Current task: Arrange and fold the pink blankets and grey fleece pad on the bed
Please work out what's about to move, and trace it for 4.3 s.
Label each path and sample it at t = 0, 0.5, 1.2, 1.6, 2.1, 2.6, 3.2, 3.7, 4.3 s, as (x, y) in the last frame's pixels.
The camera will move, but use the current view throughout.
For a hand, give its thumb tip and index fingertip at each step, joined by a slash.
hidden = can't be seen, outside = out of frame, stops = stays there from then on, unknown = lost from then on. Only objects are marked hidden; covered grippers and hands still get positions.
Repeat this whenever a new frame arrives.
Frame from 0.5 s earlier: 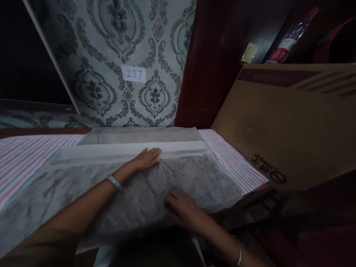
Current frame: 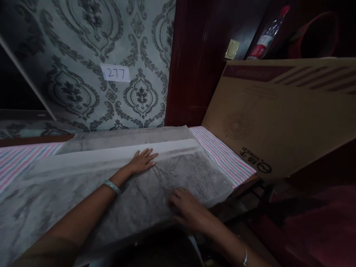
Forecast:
grey fleece pad with white stripe: (125, 184) (129, 180) (137, 173) (142, 166) (147, 162) (128, 181) stops
left hand: (155, 162)/(157, 154) (168, 159)/(169, 151) (183, 154)/(184, 148) (188, 152)/(189, 146) (196, 154)/(197, 146) (175, 156)/(176, 149) (83, 180)/(83, 169) (19, 205)/(18, 195) (117, 175)/(115, 164)
right hand: (172, 218)/(170, 209) (188, 206)/(186, 209) (207, 197)/(205, 202) (221, 195)/(216, 192) (217, 188)/(215, 189) (186, 155)/(188, 147) (197, 164)/(197, 154) unknown

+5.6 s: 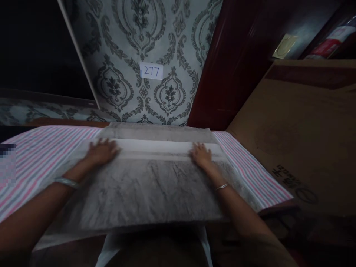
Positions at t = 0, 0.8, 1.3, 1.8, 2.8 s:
grey fleece pad with white stripe: (153, 171) (153, 171) (156, 169) (155, 166) (163, 172)
right hand: (191, 150)/(193, 144) (230, 184)/(233, 175) (259, 199)/(258, 205) (270, 202)/(266, 204) (180, 160)/(179, 153)

